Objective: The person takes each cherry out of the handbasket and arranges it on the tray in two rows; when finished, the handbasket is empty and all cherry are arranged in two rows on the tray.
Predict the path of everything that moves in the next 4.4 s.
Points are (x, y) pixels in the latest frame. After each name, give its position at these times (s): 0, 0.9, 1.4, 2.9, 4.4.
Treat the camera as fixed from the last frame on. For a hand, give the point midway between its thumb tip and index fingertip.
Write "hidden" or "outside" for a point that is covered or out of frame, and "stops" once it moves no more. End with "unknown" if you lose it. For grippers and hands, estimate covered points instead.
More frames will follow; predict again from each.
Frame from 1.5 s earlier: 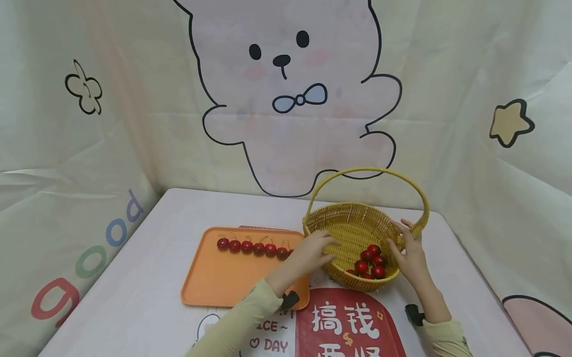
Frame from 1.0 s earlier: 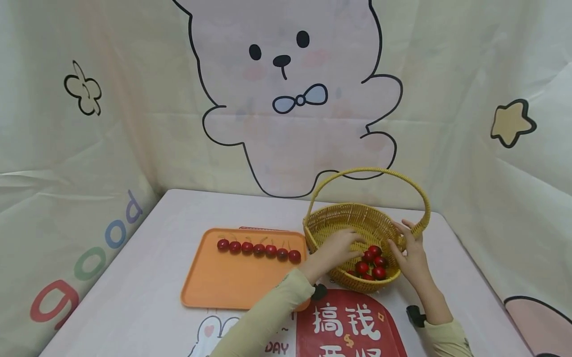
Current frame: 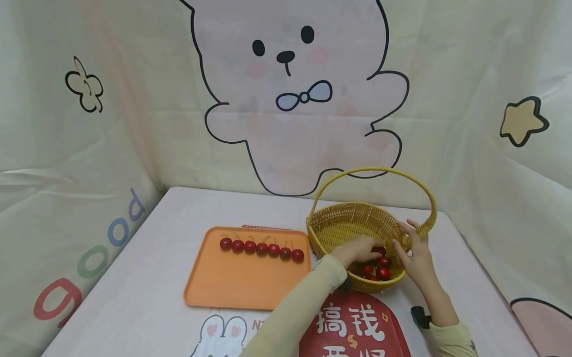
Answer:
red cherry: (379, 251) (378, 253) (377, 253) (357, 245) (309, 249)
left hand: (389, 252) (388, 260) (388, 257) (366, 248) (317, 252)

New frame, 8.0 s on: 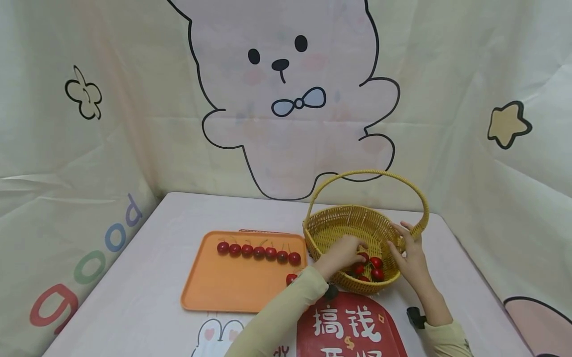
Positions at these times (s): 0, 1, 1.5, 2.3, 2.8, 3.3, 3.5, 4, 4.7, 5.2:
red cherry: (363, 258) (365, 254) (364, 255) (349, 258) (328, 260) (308, 260) (300, 262) (283, 269) (280, 278) (281, 280)
left hand: (373, 256) (375, 258) (374, 259) (359, 262) (338, 264) (317, 264) (308, 265) (291, 272) (286, 280) (287, 280)

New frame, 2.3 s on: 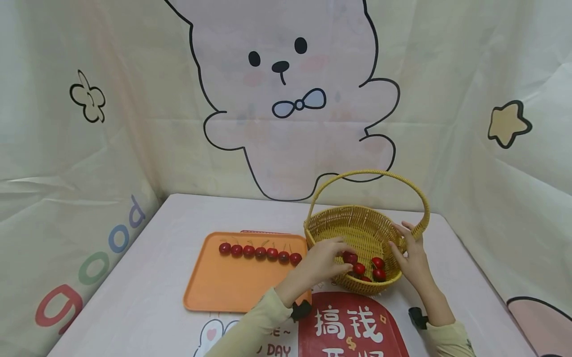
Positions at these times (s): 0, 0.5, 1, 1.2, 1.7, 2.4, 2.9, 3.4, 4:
red cherry: (350, 258) (329, 261) (309, 260) (301, 262) (284, 269) (281, 279) (282, 280) (281, 280) hidden
left hand: (360, 262) (339, 265) (318, 264) (309, 265) (292, 273) (287, 281) (289, 281) (289, 278) (316, 270)

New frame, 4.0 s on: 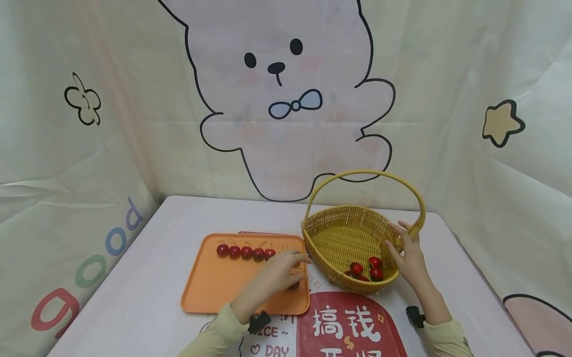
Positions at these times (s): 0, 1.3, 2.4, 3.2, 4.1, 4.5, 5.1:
red cherry: (374, 263) (374, 263) (375, 263) (377, 265) (379, 258) (374, 254) (358, 249)
left hand: (313, 270) (380, 265) (383, 263) (384, 266) (389, 260) (385, 257) (367, 252)

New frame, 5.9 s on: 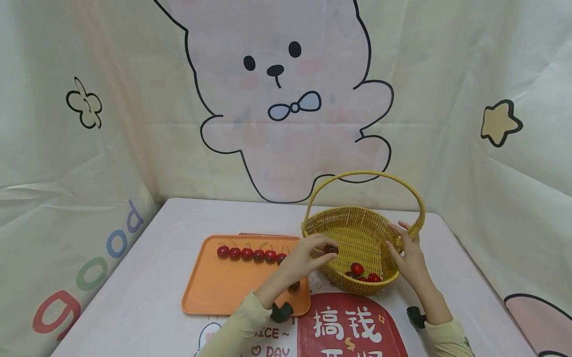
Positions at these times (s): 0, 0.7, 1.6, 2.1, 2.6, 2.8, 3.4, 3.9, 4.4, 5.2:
red cherry: (331, 250) (298, 260) (267, 272) (266, 277) stops
left hand: (343, 254) (309, 261) (276, 278) (274, 283) (276, 283) (276, 281) (280, 273) (323, 267) (357, 265) (367, 269)

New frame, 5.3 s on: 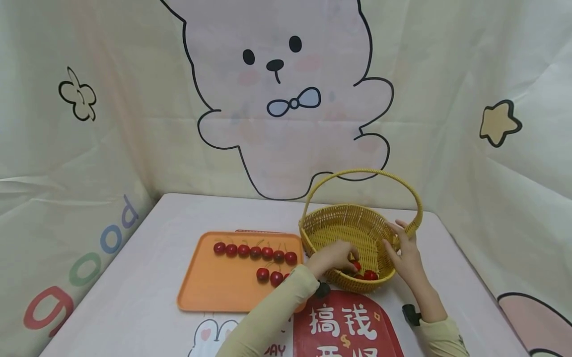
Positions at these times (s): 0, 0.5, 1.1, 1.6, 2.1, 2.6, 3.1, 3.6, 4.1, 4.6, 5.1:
red cherry: (355, 267) (357, 268) (358, 254) (346, 247) (332, 248) (312, 253) (282, 257) (258, 263) (250, 271) stops
red cherry: (370, 276) (373, 271) (371, 257) stops
left hand: (363, 268) (364, 269) (366, 258) (357, 249) (344, 251) (322, 255) (292, 260) (267, 268) (257, 275) stops

